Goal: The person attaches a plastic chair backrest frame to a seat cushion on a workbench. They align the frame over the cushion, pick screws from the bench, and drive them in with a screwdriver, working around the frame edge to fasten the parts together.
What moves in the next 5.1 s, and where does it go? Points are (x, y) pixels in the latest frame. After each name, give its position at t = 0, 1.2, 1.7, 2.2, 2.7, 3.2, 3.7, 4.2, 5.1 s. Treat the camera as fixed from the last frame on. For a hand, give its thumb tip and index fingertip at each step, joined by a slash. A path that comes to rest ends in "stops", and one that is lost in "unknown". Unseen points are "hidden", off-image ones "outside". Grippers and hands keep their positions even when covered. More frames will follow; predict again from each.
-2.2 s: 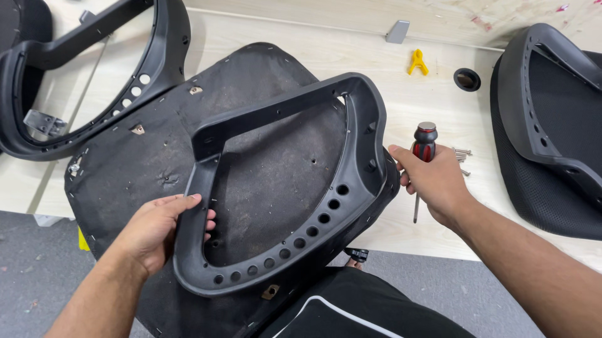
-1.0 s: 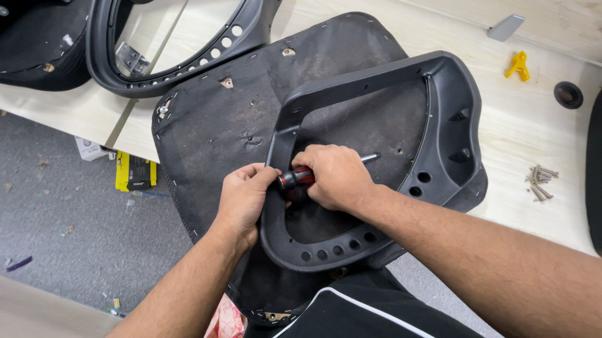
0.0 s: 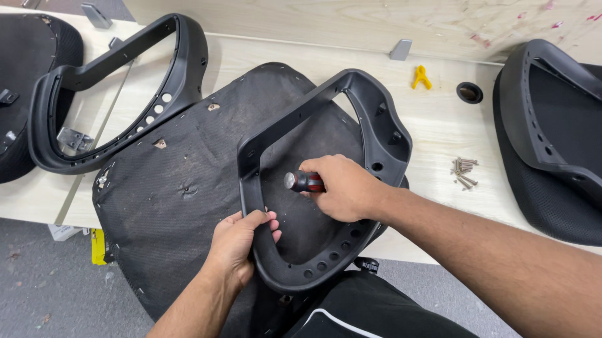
black plastic chair frame with holes: (322, 180) (328, 175) (329, 169) (333, 168) (335, 167) (334, 168) (338, 169) stops
red and black screwdriver: (325, 185) (379, 181) (379, 193) (372, 189) (342, 186) (328, 197) (324, 205) (316, 197) (309, 193)
left hand: (270, 214)/(269, 213) (283, 206)/(282, 208) (291, 208)/(288, 216) (293, 207)/(293, 211) (295, 206)/(295, 207) (298, 216)/(302, 215) stops
right hand: (304, 193)/(304, 187) (353, 191)/(351, 184) (349, 203)/(359, 203) (344, 202)/(350, 202) (322, 207)/(330, 201) (310, 217)/(323, 214) (313, 226)/(313, 222) (302, 220)/(303, 215) (301, 220)/(300, 209)

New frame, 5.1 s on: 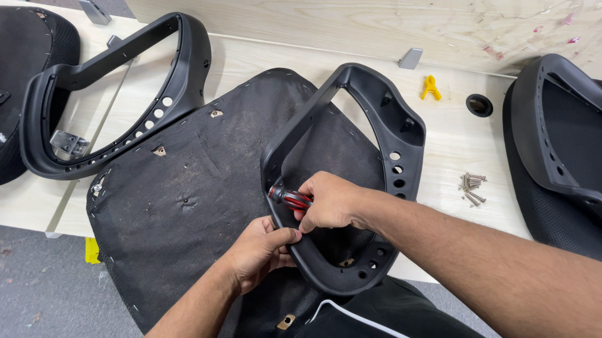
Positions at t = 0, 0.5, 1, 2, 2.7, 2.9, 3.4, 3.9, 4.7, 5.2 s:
black plastic chair frame with holes: (343, 179) (343, 179) (345, 179) (345, 180) (342, 179) (341, 180) (337, 181) (335, 189) (326, 190) (330, 190)
red and black screwdriver: (311, 205) (312, 205) (316, 205) (323, 209) (329, 209) (339, 190) (341, 176) (341, 181) (337, 180) (325, 183)
small silver screw: (299, 232) (300, 232) (301, 232) (303, 229) (299, 227) (299, 227) (298, 228) (294, 237) (277, 233) (279, 233)
left hand: (299, 232)/(304, 229) (300, 231)/(303, 227) (300, 231)/(306, 228) (299, 226)/(307, 230) (298, 225)/(301, 227) (298, 225)/(299, 226) (296, 225)/(300, 222) (292, 231)/(293, 230) (275, 220)/(277, 231) (279, 225)/(281, 231)
right hand: (302, 232)/(301, 220) (303, 233)/(301, 220) (304, 233)/(305, 221) (304, 231)/(309, 225) (304, 210)/(316, 216) (315, 174)/(320, 194) (327, 175)/(329, 160) (333, 184)/(345, 124) (330, 178)/(343, 127) (317, 188)/(325, 138)

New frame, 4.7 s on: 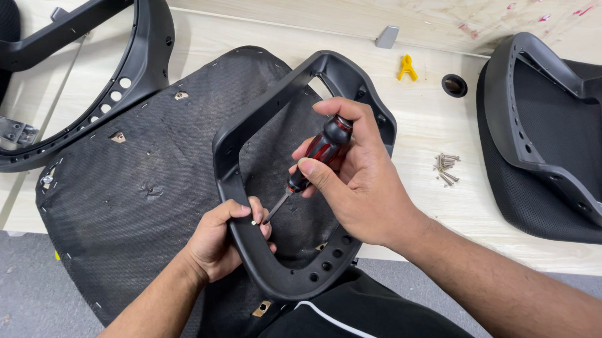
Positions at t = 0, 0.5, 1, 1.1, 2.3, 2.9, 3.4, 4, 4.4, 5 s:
red and black screwdriver: (311, 164) (298, 168) (288, 173) (285, 175) (280, 184) (284, 193) stops
small silver screw: (254, 223) (256, 222) (258, 224) (258, 224) (261, 228) (267, 234) stops
left hand: (251, 209)/(254, 220) (256, 214)/(258, 220) (257, 217)/(258, 220) (257, 217)/(258, 220) (257, 222)/(263, 222) (265, 235)/(269, 239) (267, 235)/(268, 234) (268, 235)/(268, 233) (268, 235)/(269, 232) (265, 233)/(269, 226)
right hand: (303, 163)/(316, 109) (290, 174)/(297, 120) (281, 181)/(279, 127) (275, 184)/(273, 129) (277, 198)/(276, 168) (276, 214)/(280, 179) (281, 209)/(294, 177) (277, 206)/(324, 182) (279, 198)/(315, 176) (272, 208)/(323, 185)

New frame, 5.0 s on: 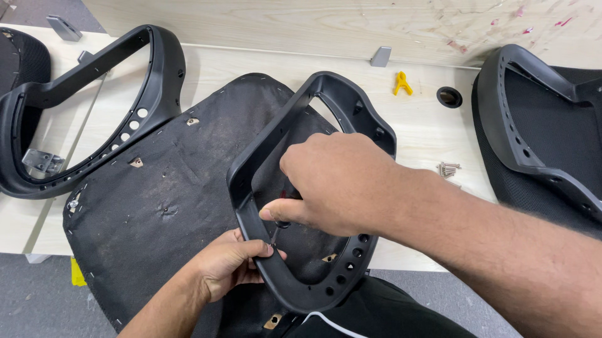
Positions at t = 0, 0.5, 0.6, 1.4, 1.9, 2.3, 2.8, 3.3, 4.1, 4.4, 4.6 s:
red and black screwdriver: (286, 207) (285, 205) (285, 205) (288, 206) (292, 205) (289, 203) (290, 200) (347, 190) (359, 206) (360, 204) (358, 190)
left hand: (269, 248)/(273, 241) (270, 247)/(273, 239) (270, 247)/(274, 240) (273, 248)/(276, 247) (273, 247)/(275, 248) (274, 244)/(275, 243) (273, 240)/(272, 237) (249, 204)/(271, 226) (253, 219)/(255, 211) (256, 213)/(258, 209) (258, 215)/(257, 206)
right hand: (276, 222)/(324, 199) (275, 214)/(320, 194) (284, 219)/(310, 194) (278, 217)/(313, 198) (295, 218)/(326, 201) (291, 215)/(322, 203) (279, 208)/(301, 183) (350, 180)/(360, 179) (368, 203)/(374, 204) (367, 200)/(374, 200) (364, 194)/(376, 184)

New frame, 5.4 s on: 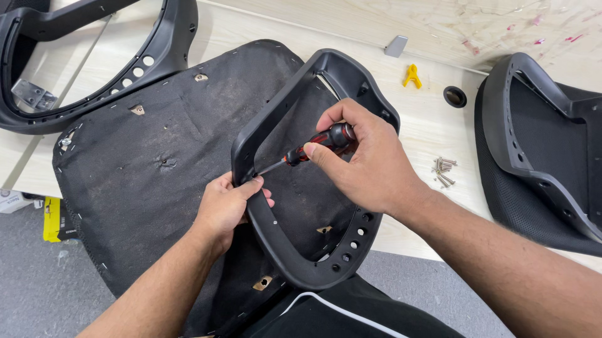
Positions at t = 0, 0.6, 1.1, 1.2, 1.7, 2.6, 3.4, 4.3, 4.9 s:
red and black screwdriver: (311, 150) (309, 147) (303, 145) (304, 144) (284, 131) (279, 132) (283, 132) (282, 134) (285, 137)
right hand: (312, 151)/(322, 136) (308, 147)/(318, 133) (302, 143)/(312, 130) (303, 143)/(314, 130) (279, 133)/(289, 113) (289, 129)/(284, 128) (281, 129)/(287, 120) (277, 139)/(304, 123) (276, 137)/(326, 134)

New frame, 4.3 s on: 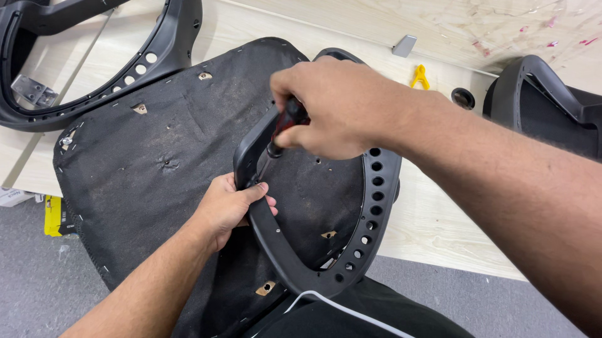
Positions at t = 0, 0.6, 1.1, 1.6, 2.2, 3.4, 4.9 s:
right hand: (277, 139)/(305, 124) (275, 137)/(327, 136) (269, 141)/(311, 129) (257, 137)/(309, 132) (264, 148)/(295, 128) (272, 141)/(309, 133) (273, 152)/(298, 129)

